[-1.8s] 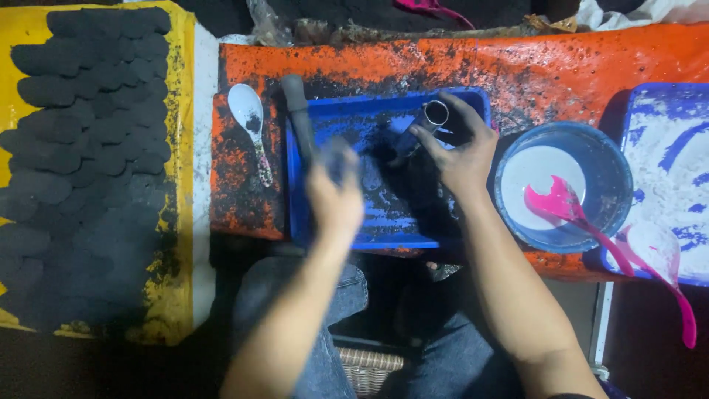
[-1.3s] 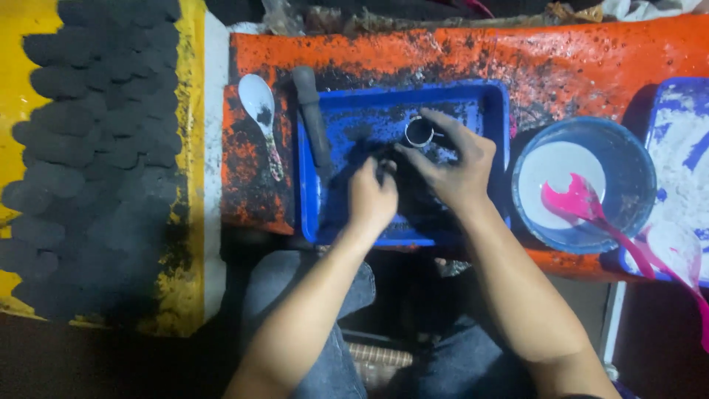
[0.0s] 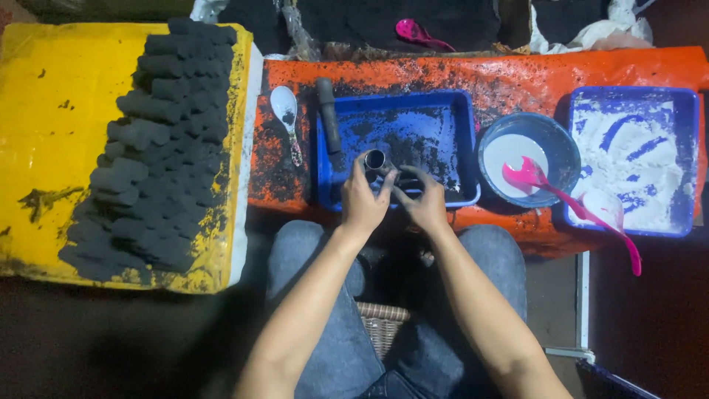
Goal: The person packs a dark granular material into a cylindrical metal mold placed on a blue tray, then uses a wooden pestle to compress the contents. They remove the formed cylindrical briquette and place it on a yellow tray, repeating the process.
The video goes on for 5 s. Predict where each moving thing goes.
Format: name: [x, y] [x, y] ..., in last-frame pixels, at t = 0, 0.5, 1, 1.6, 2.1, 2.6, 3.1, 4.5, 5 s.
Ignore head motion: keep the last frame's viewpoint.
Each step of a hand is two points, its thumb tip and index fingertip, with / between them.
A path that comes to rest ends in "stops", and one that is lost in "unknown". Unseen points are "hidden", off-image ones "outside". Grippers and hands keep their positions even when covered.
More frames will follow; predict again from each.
cylindrical metal mold: [376, 166] [383, 169] [402, 165] [400, 157] [402, 159] [398, 160] [402, 160] [406, 155] [369, 148]
left hand: [394, 173]/[373, 154] [383, 168]/[363, 159] [394, 186]/[389, 164] [398, 173]/[400, 149] [402, 173]/[399, 153] [403, 176]/[399, 161] [402, 174]/[383, 140] [382, 149]/[382, 155] [385, 149]/[370, 130]
right hand: [393, 188]/[402, 166] [402, 182]/[410, 166] [399, 172]/[410, 160] [399, 165]/[405, 145] [399, 164]/[405, 143] [397, 164]/[403, 145] [400, 162]/[405, 143] [403, 157]/[417, 145] [410, 161]/[418, 145]

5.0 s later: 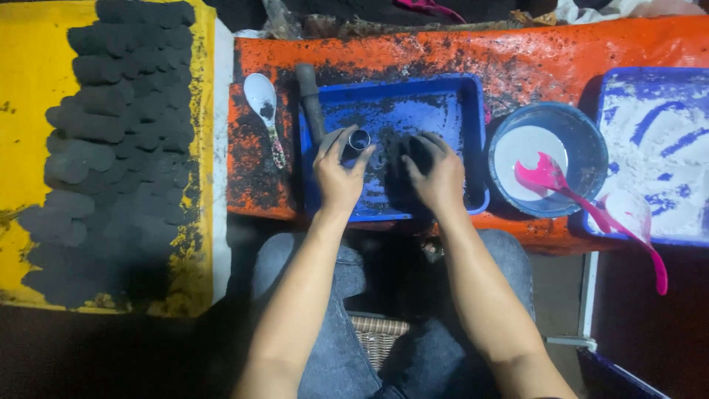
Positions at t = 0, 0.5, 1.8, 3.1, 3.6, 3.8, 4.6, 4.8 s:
right hand: [405, 158]/[414, 138] [407, 183]/[399, 180] [387, 168]/[387, 134] [424, 163]/[407, 148] [446, 190]/[442, 172] [431, 197]/[439, 160] [446, 200]/[450, 201] [456, 198]/[456, 198]

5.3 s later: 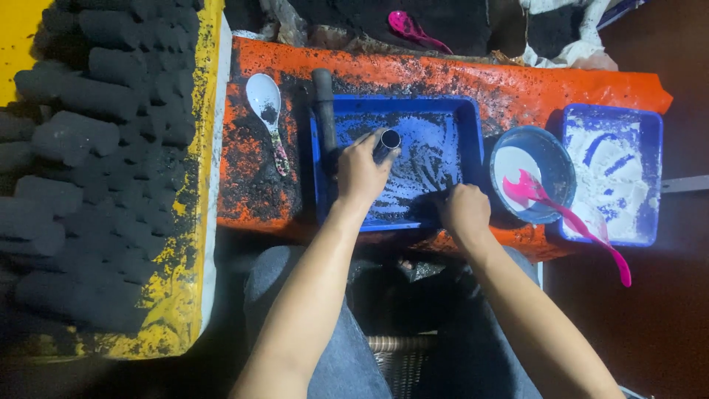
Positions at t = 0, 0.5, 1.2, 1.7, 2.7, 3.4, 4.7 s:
right hand: [450, 203]/[454, 202] [456, 209]/[455, 209] [457, 213]/[454, 211] [461, 186]/[461, 182] [389, 133]/[391, 123] [427, 140]/[429, 132] [451, 210]/[448, 195]

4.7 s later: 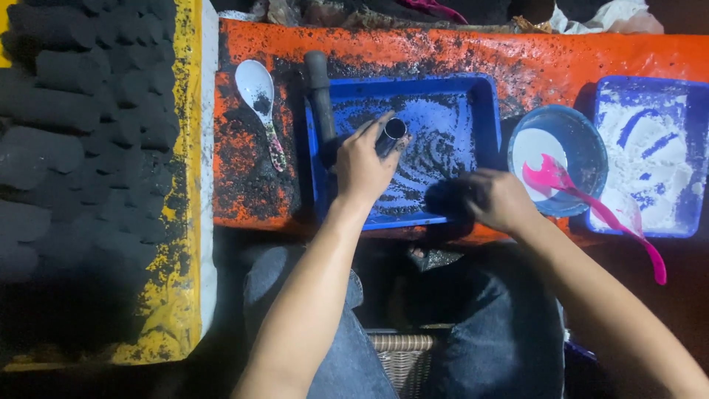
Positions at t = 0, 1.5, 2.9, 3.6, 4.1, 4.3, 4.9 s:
right hand: [464, 205]/[461, 188] [436, 236]/[455, 229] [424, 238]/[422, 179] [441, 226]/[445, 190] [397, 144]/[370, 126] [406, 147]/[383, 114] [437, 137]/[448, 97]

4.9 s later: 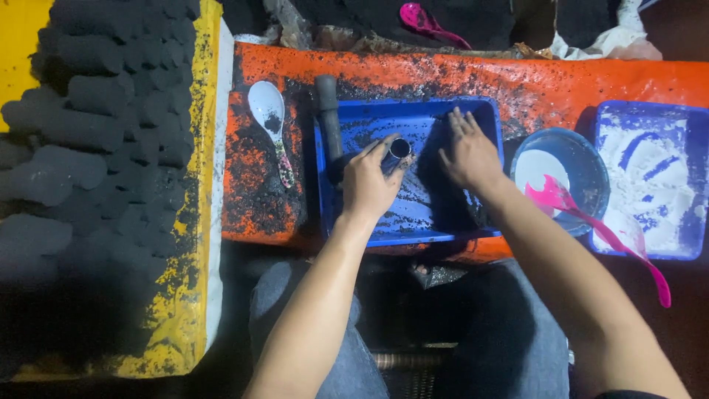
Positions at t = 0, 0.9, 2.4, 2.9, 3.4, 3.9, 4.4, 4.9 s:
right hand: [441, 155]/[451, 116] [446, 155]/[468, 118] [455, 201]/[468, 197] [464, 212]/[465, 192] [467, 228]/[462, 209] [429, 236]/[425, 228] [442, 242]/[447, 207] [453, 225]/[464, 195]

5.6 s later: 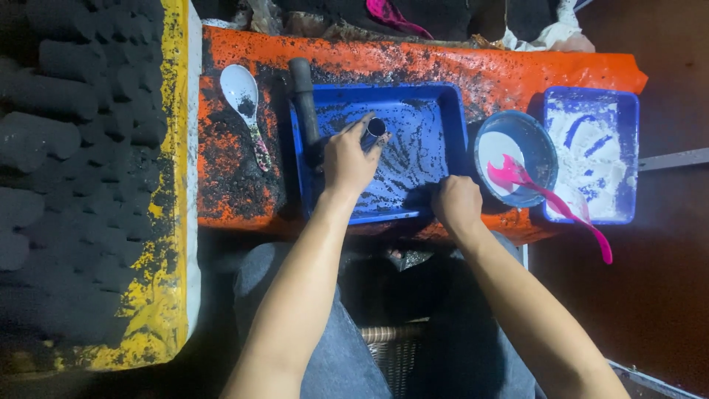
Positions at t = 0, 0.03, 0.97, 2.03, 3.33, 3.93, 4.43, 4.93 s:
left hand: [378, 146]/[375, 116] [377, 146]/[375, 116] [376, 147]/[372, 123] [378, 147]/[374, 122] [378, 140]/[377, 119] [384, 140]/[377, 117] [388, 129]/[377, 107] [389, 138]/[379, 112]
right hand: [447, 193]/[446, 193] [448, 193]/[446, 193] [445, 197]/[444, 197] [448, 180]/[453, 176] [376, 124]/[379, 113] [425, 163]/[425, 159] [439, 170]/[430, 164] [418, 195]/[408, 181]

